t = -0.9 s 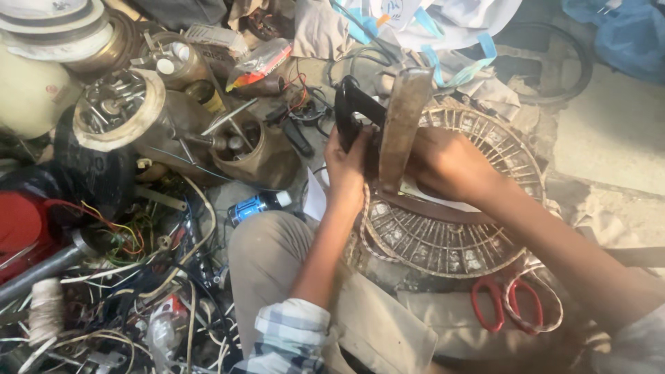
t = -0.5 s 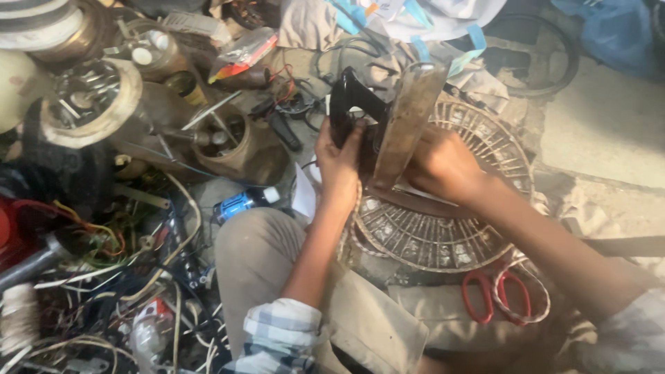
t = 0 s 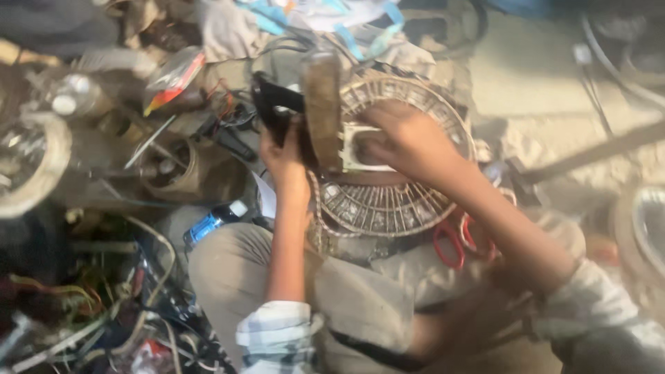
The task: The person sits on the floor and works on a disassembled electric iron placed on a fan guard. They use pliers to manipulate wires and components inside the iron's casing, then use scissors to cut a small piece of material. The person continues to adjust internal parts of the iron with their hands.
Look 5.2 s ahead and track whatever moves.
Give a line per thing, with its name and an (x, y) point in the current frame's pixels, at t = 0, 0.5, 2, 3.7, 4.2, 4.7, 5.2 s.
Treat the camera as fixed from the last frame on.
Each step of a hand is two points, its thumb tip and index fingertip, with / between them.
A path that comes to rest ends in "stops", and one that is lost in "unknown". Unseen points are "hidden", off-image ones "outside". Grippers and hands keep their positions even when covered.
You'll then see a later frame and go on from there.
electric iron with black handle: (324, 125) (343, 120) (355, 117) (341, 119) (332, 117) (318, 120) (306, 113)
braided white and red power cord: (486, 223) (486, 223) (486, 223) (486, 223) (486, 223) (486, 223) (474, 211)
left hand: (296, 121)/(287, 109) (301, 114)/(284, 99) (318, 85)/(298, 59) (332, 97)/(318, 79) (296, 98)/(291, 89) (278, 111)/(273, 101) (272, 111)/(264, 93)
right hand: (373, 146)/(367, 122) (594, 359)/(613, 345) (468, 364)/(486, 343) (543, 358)/(551, 357) outside/(559, 362) (559, 364)/(576, 351) (411, 206)/(461, 168)

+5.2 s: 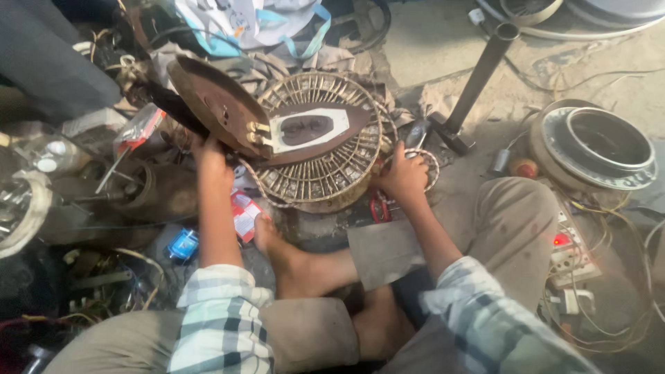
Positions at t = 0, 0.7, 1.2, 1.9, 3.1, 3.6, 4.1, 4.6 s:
electric iron with black handle: (251, 123) (254, 125) (253, 123) (263, 124) (262, 128) (261, 130) (276, 135) (261, 125)
red-handled scissors: (382, 203) (414, 172) (409, 196) stops
braided white and red power cord: (418, 169) (415, 128) (447, 167) stops
left hand: (220, 125)/(212, 114) (222, 126)/(216, 116) (221, 124)/(217, 115) (226, 123)/(225, 116) (225, 124)/(226, 120) (221, 116)/(225, 114) (241, 132)/(240, 133) (234, 128)/(232, 133)
right hand: (367, 182)/(402, 138) (438, 159)/(443, 117) (396, 168)/(390, 152) (377, 171)/(371, 155) (365, 123)/(363, 116) (366, 122)/(366, 113) (360, 118)/(360, 108) (271, 128)/(261, 124)

